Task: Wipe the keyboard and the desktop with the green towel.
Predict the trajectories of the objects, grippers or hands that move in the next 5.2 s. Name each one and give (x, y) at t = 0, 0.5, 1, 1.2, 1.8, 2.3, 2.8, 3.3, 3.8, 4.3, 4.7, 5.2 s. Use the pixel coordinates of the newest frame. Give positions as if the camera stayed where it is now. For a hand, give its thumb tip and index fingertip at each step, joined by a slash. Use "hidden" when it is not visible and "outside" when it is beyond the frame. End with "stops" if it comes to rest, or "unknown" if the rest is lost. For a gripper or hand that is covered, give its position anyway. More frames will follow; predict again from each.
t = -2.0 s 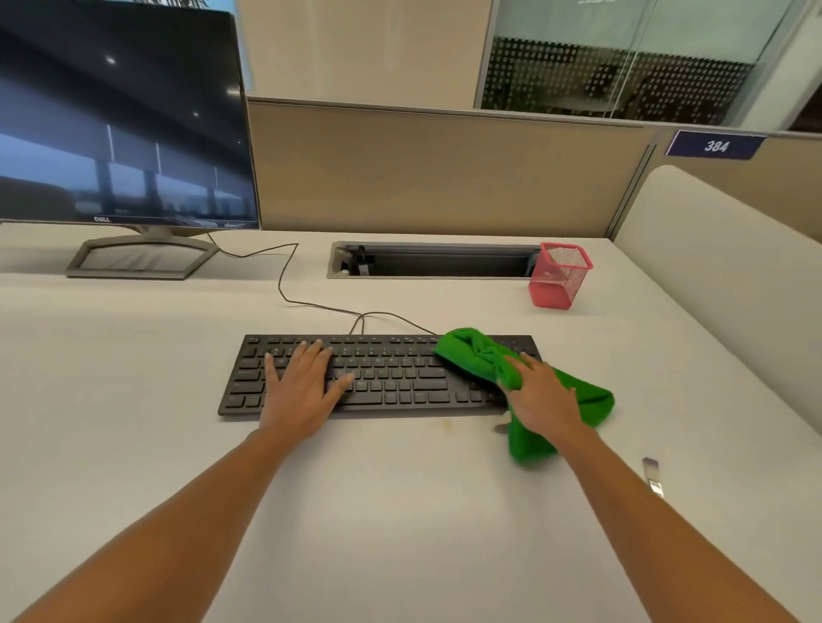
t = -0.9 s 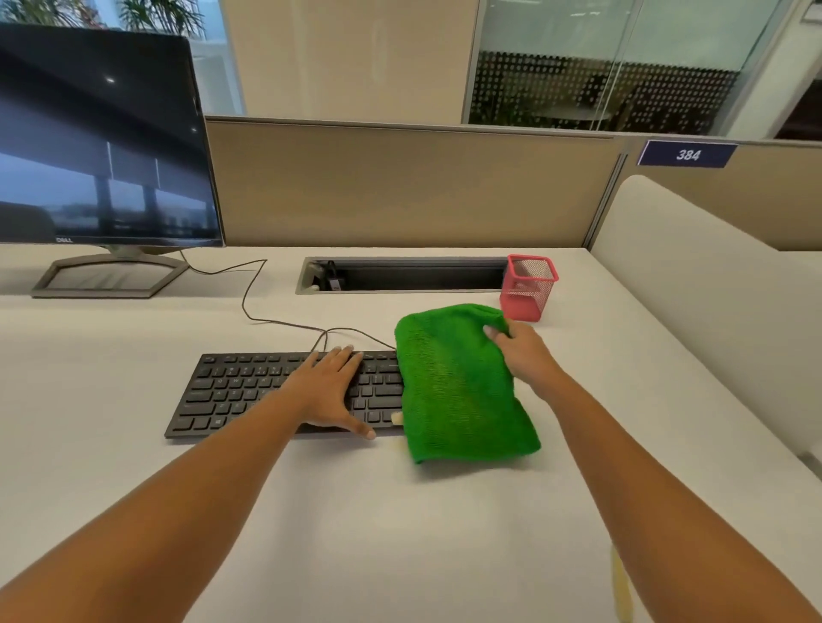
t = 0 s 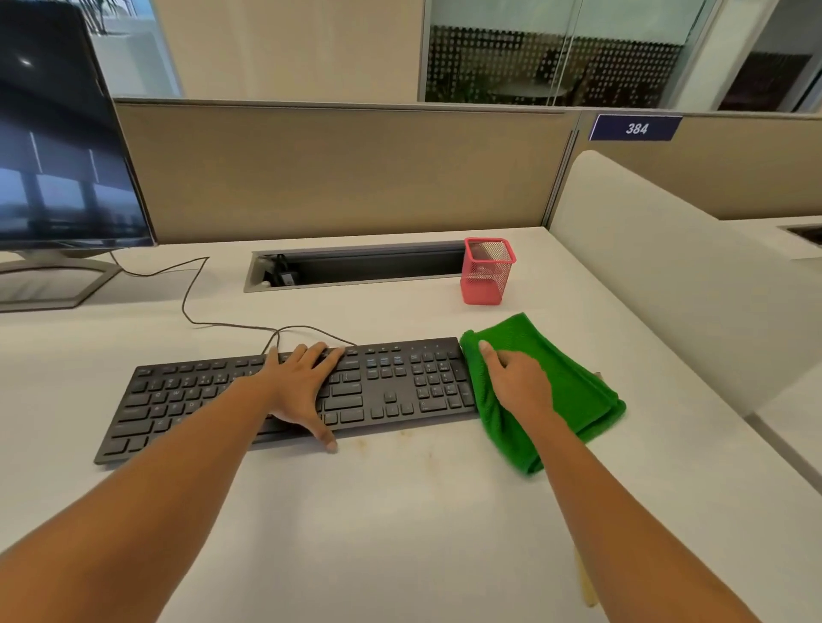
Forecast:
green towel: (539, 389) (541, 388) (414, 395) (422, 384) (423, 349) (375, 345) (203, 429) (204, 389) (255, 424) (287, 432) (409, 348) (451, 429)
black keyboard: (295, 396) (285, 373) (263, 299) (272, 291) (276, 269) (278, 262) (278, 280) (280, 292) (298, 337) (290, 344) (288, 349) (273, 361)
left hand: (343, 445)/(343, 344) (331, 411)/(333, 323) (306, 337)/(306, 257) (310, 329)/(314, 250) (315, 305)/(319, 234) (299, 299)/(310, 226) (280, 319)/(292, 244) (273, 331)/(285, 257) (314, 372)/(324, 297) (319, 382)/(326, 303) (318, 383)/(323, 317) (290, 464)/(257, 407)
right hand: (486, 340)/(501, 379) (480, 367)/(531, 343) (383, 381)/(377, 365) (411, 363)/(400, 346) (396, 340)/(390, 326) (360, 327)/(350, 341) (185, 427)/(160, 421) (156, 381)/(141, 378) (243, 403)/(241, 423) (296, 413)/(300, 430) (428, 323)/(423, 324) (450, 405)/(433, 426)

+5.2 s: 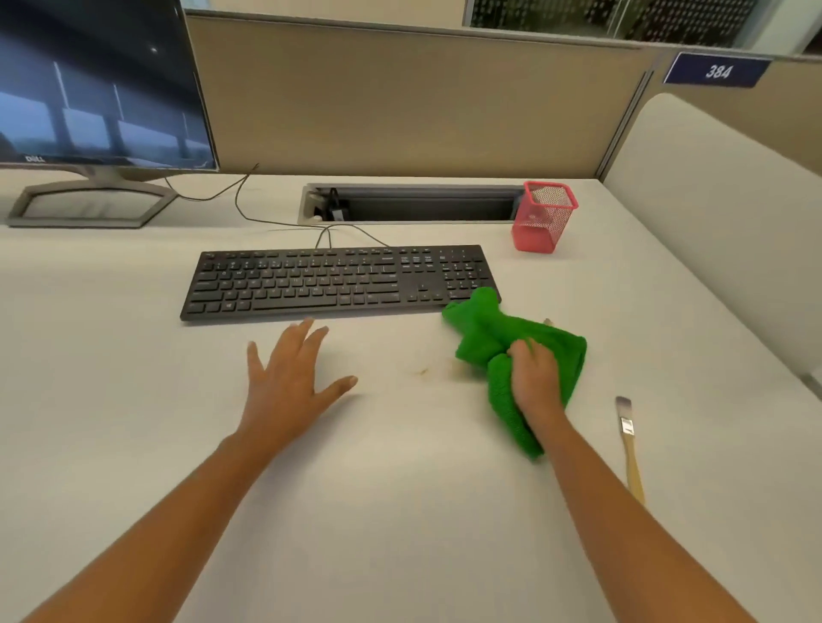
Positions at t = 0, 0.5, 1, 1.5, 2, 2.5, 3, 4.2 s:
green towel: (514, 360) (355, 385) (543, 365) (382, 461) (496, 338) (420, 380) (130, 467) (182, 376)
left hand: (364, 377)/(325, 327) (256, 454)/(218, 401) (239, 461)/(201, 418) (155, 527)/(104, 497) (140, 523)/(95, 490) (99, 544)/(75, 494) outside outside
right hand: (515, 336)/(494, 357) (367, 367)/(356, 384) (563, 349)/(542, 358) (365, 444)/(352, 429) (512, 314)/(489, 328) (386, 362)/(396, 336) (124, 441)/(99, 455) (109, 378)/(120, 349)

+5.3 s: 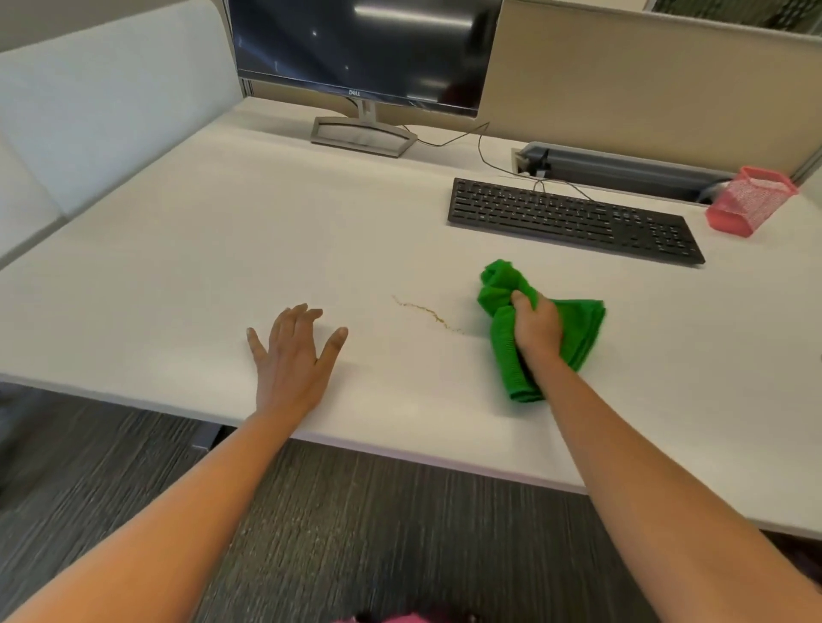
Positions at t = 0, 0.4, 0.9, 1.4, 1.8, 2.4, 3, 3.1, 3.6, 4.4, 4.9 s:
green towel: (533, 328) (455, 331) (735, 462) (505, 383) (445, 314) (251, 382) (101, 503) (99, 513) (8, 621) (70, 527) (88, 506)
left hand: (337, 328)/(317, 308) (339, 329)/(319, 311) (342, 333)/(325, 316) (316, 331)/(301, 313) (230, 335)/(217, 321) (87, 372)/(125, 383) (62, 470)/(60, 470) (38, 479)/(29, 481) outside outside outside
right hand: (516, 291)/(511, 299) (449, 297)/(437, 298) (726, 409)/(704, 412) (504, 341)/(500, 341) (431, 275)/(441, 278) (206, 347)/(204, 352) (53, 466)/(72, 428) (33, 496)/(62, 438) (45, 558)/outside (73, 469)/(66, 438) (100, 448)/(94, 422)

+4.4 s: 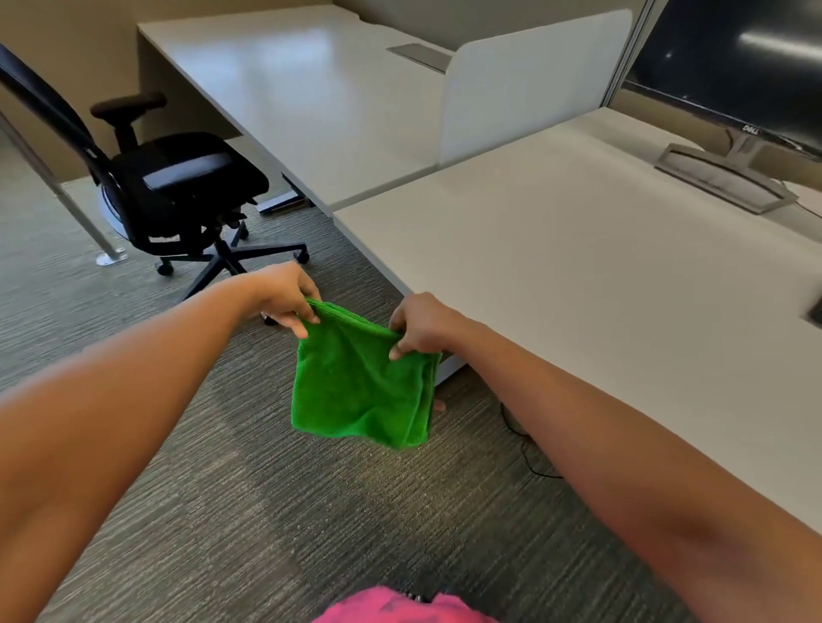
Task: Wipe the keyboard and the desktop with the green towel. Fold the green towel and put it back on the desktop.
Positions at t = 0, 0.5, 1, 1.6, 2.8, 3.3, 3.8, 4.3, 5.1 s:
green towel: (363, 376) (379, 370) (394, 319) (459, 291) outside hidden outside outside outside
left hand: (311, 318)/(315, 313) (323, 329)/(326, 324) (341, 279)/(342, 272) (465, 257)/(453, 237) outside outside outside outside outside
right hand: (388, 342)/(389, 318) (406, 339)/(406, 318) (430, 303)/(427, 301) (467, 237)/(472, 249) unknown

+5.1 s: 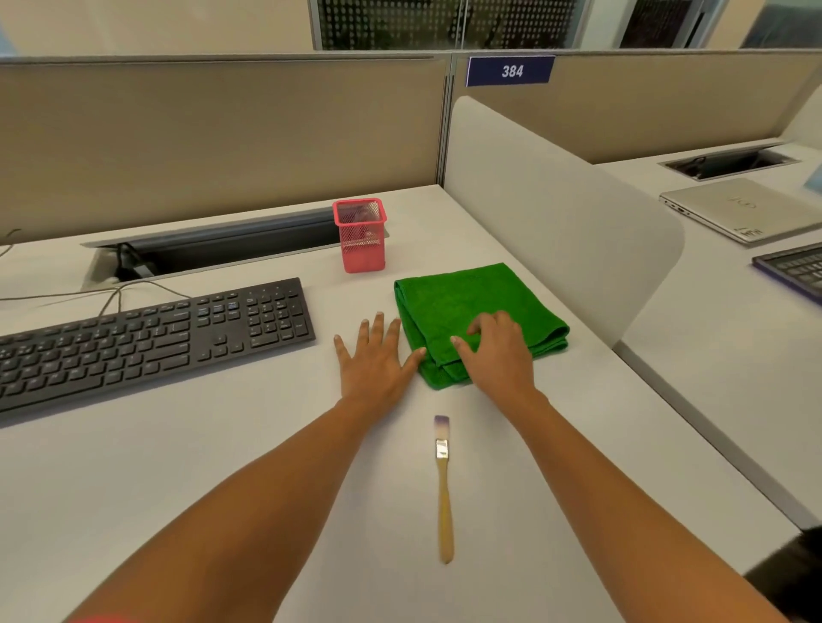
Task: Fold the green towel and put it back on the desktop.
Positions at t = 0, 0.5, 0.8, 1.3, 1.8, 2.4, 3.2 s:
small wooden-handled brush: (443, 488) (448, 487) (416, 444) (367, 208) (367, 181) (358, 220) (358, 220)
left hand: (420, 346)/(394, 312) (369, 359)/(341, 326) (343, 349)/(314, 320) (311, 322)/(282, 296) stops
right hand: (453, 332)/(471, 330) (426, 426)/(442, 405) (405, 379)/(407, 379) (397, 173)/(392, 167) (402, 156)/(402, 150) (358, 205)/(400, 206) (338, 234)/(388, 220)

